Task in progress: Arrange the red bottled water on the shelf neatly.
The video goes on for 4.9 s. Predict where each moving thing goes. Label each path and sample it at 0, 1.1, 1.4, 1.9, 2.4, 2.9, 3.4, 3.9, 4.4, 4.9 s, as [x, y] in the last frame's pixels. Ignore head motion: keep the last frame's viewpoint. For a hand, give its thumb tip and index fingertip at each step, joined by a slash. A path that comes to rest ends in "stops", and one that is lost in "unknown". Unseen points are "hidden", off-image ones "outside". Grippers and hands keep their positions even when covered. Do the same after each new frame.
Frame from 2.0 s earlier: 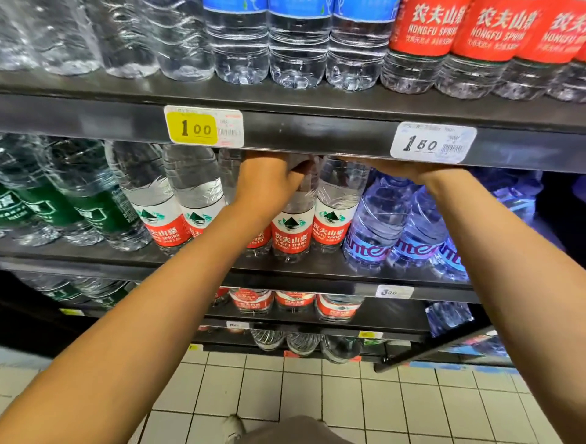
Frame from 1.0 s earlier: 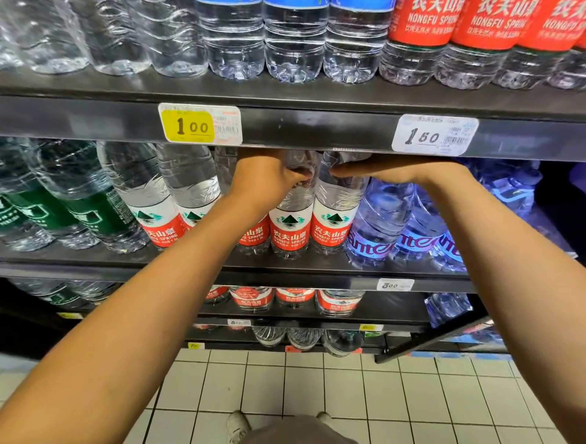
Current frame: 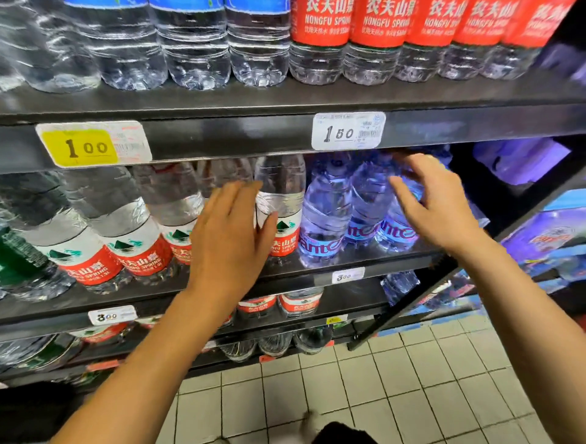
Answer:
blue Ganten water bottle: [325, 213] [331, 217] [331, 217] [332, 216] [327, 215] [327, 217] [327, 216] [330, 216] [340, 224] [335, 218]
blue Ganten water bottle: [368, 201] [405, 202] [402, 201] [401, 202] [400, 202] [399, 206] [396, 205] [392, 206] [398, 203] [390, 208]
left hand: [270, 212]/[254, 185] [351, 183]/[323, 169] [353, 181]/[323, 170] [356, 176]/[326, 156] [346, 179]/[324, 168] [350, 177]/[326, 163] [350, 178]/[322, 174] [350, 180]/[331, 192] [364, 174]/[344, 186] [408, 182]/[386, 186]
right hand: [392, 179]/[397, 169] [367, 179]/[367, 152] [376, 178]/[373, 161] [372, 177]/[375, 151] [373, 179]/[378, 153] [370, 178]/[378, 142] [372, 178]/[376, 147] [376, 179]/[379, 151] [440, 156]/[445, 142] [423, 188]/[450, 174]

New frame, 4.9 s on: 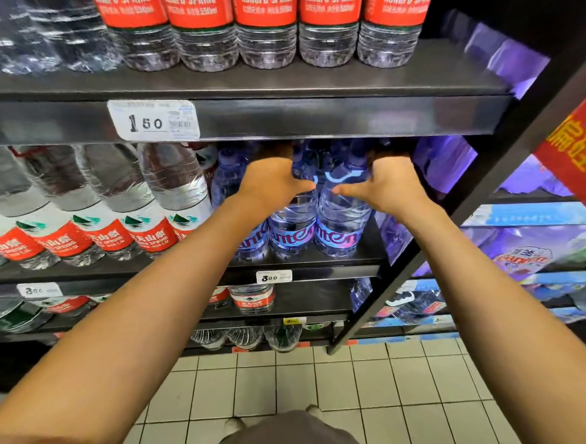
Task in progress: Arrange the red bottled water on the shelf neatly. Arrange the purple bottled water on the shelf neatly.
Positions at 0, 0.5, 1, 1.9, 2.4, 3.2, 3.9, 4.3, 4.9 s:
blue Ganten water bottle: [294, 209] [296, 205] [295, 204] [295, 204] [296, 203] [284, 217] [284, 217] [284, 217] hidden
left hand: [316, 182]/[288, 185] [308, 173]/[277, 173] [308, 174]/[274, 176] [305, 172]/[272, 178] [306, 171]/[281, 174] [204, 181]/[201, 171] outside outside unknown
right hand: [333, 190]/[365, 176] [344, 190]/[358, 163] [336, 188]/[356, 173] [345, 190]/[352, 170] [344, 190]/[351, 175] [319, 188]/[341, 172] [96, 329]/[100, 300] outside/[12, 421] outside

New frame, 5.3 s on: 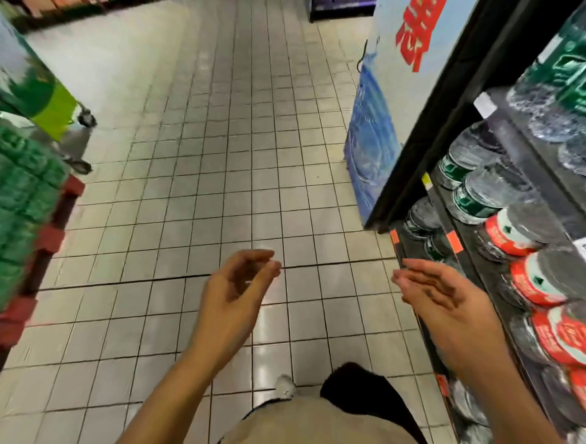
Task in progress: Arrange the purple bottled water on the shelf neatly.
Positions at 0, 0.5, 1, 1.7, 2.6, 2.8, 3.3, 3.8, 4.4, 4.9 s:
left hand: [276, 265]/[277, 254] [257, 131]/[262, 119] [224, 46]/[227, 42] outside outside outside outside outside outside outside
right hand: [404, 286]/[403, 267] [352, 145]/[354, 134] [307, 28]/[306, 20] outside outside outside outside outside outside outside

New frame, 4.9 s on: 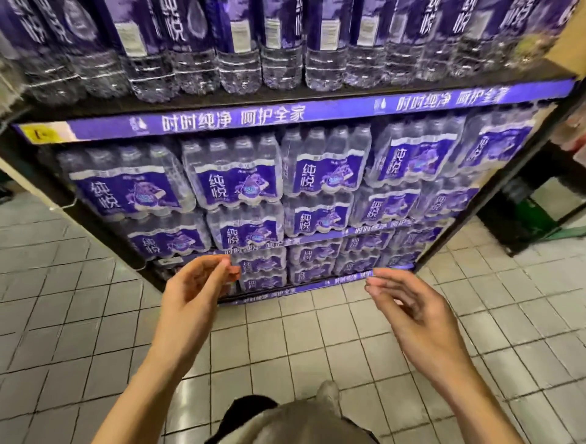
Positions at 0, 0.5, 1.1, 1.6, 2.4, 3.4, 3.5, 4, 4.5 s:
purple-label water bottle: [139, 27] [139, 27] [139, 27] [139, 27] [141, 7] outside outside outside outside
purple-label water bottle: [189, 23] [189, 23] [189, 23] [189, 23] [198, 8] [194, 1] outside outside outside
left hand: [227, 263]/[235, 260] [219, 195]/[227, 193] [198, 73]/[203, 73] outside outside outside outside outside outside
right hand: [370, 292]/[371, 276] [337, 187]/[335, 175] [306, 98]/[303, 79] outside outside outside outside outside outside

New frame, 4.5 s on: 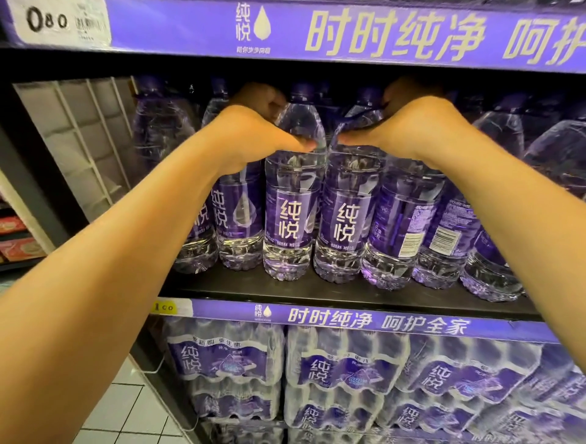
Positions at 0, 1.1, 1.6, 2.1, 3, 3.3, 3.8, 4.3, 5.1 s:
purple-label water bottle: [165, 151] [165, 151] [165, 151] [174, 188] [174, 185] [174, 186] [170, 186] [166, 185] [160, 186]
purple-label water bottle: [238, 194] [238, 194] [238, 194] [221, 186] [214, 184] [217, 186] [212, 187] [208, 189] [252, 208]
purple-label water bottle: [294, 188] [292, 187] [284, 205] stops
purple-label water bottle: [350, 189] [348, 191] [236, 241] stops
left hand: [320, 147]/[290, 111] [314, 143]/[283, 101] [158, 121]/[136, 109] [199, 155]/[150, 147] [183, 149]/[154, 138] [179, 151]/[147, 134] [178, 145]/[136, 130] [178, 144]/[131, 127] [286, 120]/[252, 103]
right hand: [331, 136]/[381, 126] [331, 138]/[381, 122] [214, 144]/[243, 110] [186, 144]/[223, 143] [188, 150]/[232, 129] [186, 150]/[237, 124] [189, 148]/[234, 143] [188, 152]/[233, 140] [368, 124]/[390, 107]

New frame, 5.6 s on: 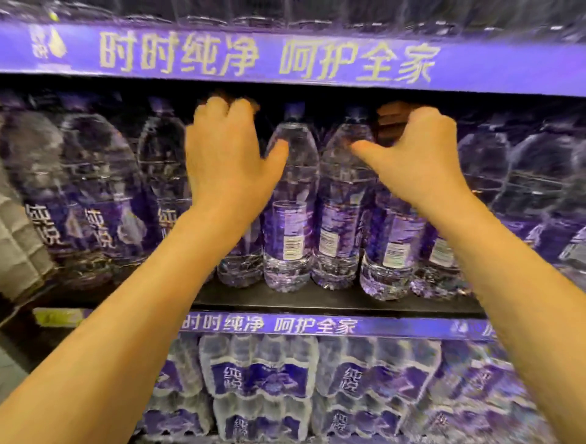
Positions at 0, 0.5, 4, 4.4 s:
left hand: [283, 138]/[250, 112] [319, 150]/[283, 139] unknown
right hand: [352, 140]/[387, 146] [315, 148]/[358, 128] unknown

